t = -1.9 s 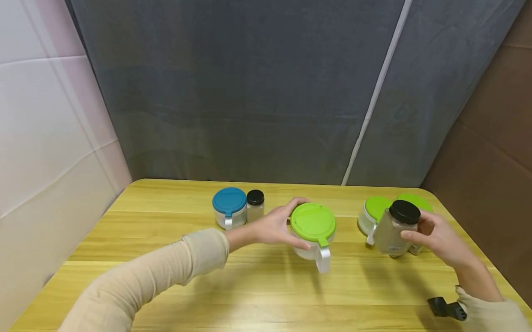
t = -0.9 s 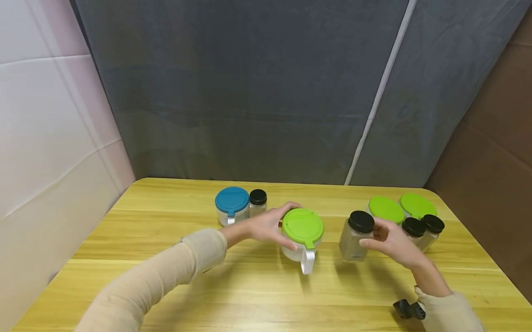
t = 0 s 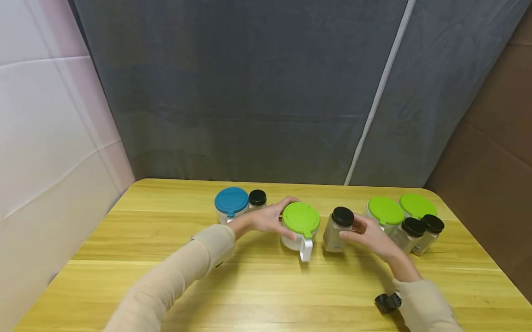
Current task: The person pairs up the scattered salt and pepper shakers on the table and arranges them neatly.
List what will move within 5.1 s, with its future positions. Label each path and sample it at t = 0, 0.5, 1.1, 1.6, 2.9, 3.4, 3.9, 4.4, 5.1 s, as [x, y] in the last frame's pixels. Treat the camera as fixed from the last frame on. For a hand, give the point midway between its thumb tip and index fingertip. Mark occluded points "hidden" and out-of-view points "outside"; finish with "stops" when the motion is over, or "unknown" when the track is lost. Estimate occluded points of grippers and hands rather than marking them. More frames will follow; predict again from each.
green-lidded seasoning pot with handle: [300, 227] [300, 225] [301, 225] [301, 223] [303, 217] [303, 213] stops
black-capped glass shaker: [338, 230] [331, 225] [328, 222] [328, 221] [328, 214] stops
left hand: [287, 218] [286, 216] [287, 216] [286, 215] [285, 208] [285, 204] unknown
right hand: [328, 223] [320, 218] [317, 215] [316, 215] [317, 207] [316, 204] [316, 204] [316, 204] [321, 194]

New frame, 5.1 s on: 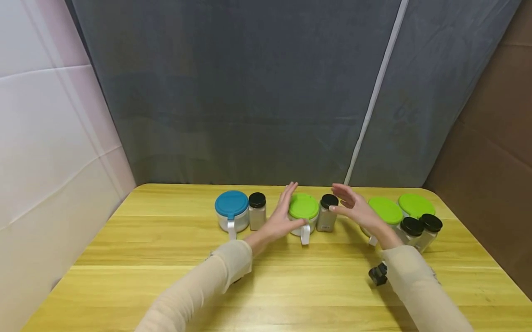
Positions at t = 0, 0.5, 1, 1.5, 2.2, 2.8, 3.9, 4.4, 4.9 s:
left hand: [291, 201] [305, 194] [323, 202] [334, 209] [350, 215] [348, 213] [355, 215] [360, 215] [364, 215]
right hand: [320, 195] [344, 183] [375, 186] [400, 196] [414, 215] [411, 227] [407, 234] [405, 237] [398, 236]

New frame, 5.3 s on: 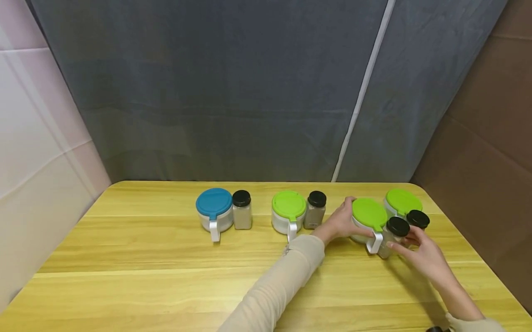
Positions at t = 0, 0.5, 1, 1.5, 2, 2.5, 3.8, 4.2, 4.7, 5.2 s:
green-lidded seasoning pot with handle: [368, 220] [367, 222] [365, 223] [365, 225] [362, 229] [367, 245] [343, 264] [332, 263] [313, 262] [295, 261]
black-capped glass shaker: [392, 237] [393, 237] [392, 237] [395, 236] [411, 234] [423, 240] [427, 246] [419, 246] [406, 245] [395, 244]
left hand: [352, 215] [352, 216] [350, 218] [350, 219] [347, 220] [351, 236] [327, 253] [315, 252] [298, 250] [279, 249]
right hand: [381, 233] [379, 232] [378, 232] [382, 231] [399, 230] [408, 234] [414, 242] [408, 241] [394, 239] [384, 238]

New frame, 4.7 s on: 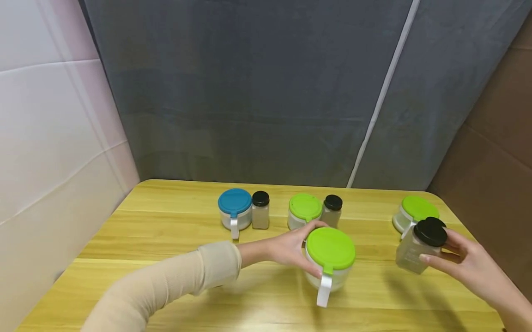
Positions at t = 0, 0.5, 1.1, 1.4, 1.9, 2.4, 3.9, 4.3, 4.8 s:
green-lidded seasoning pot with handle: [329, 259] [312, 257] [288, 259] [279, 259] [258, 255] [239, 256] [221, 262] stops
black-capped glass shaker: [421, 247] [409, 246] [391, 248] [383, 248] [360, 249] [339, 252] [285, 263] [273, 262] [263, 260]
left hand: [314, 248] [296, 246] [274, 248] [265, 249] [245, 245] [226, 246] [207, 255] stops
right hand: [408, 243] [398, 241] [381, 243] [372, 244] [350, 244] [328, 245] [273, 257] [261, 257] [250, 255]

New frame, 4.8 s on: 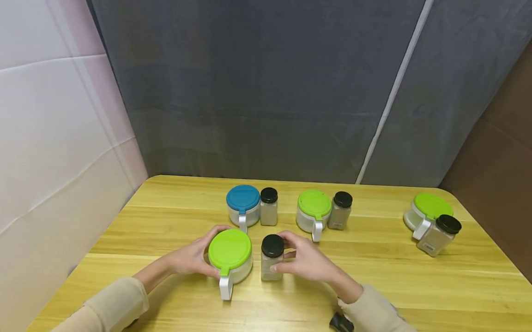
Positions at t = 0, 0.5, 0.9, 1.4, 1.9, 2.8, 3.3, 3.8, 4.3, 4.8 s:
black-capped glass shaker: [272, 257] [264, 257] stops
left hand: [217, 249] [215, 247] [215, 247] [214, 247] [214, 246] [206, 223] [214, 214] [240, 208] [270, 199] [293, 183]
right hand: [259, 252] [252, 252] [248, 251] [247, 251] [246, 251] [263, 250] [278, 246] [295, 241] [316, 231] [342, 221]

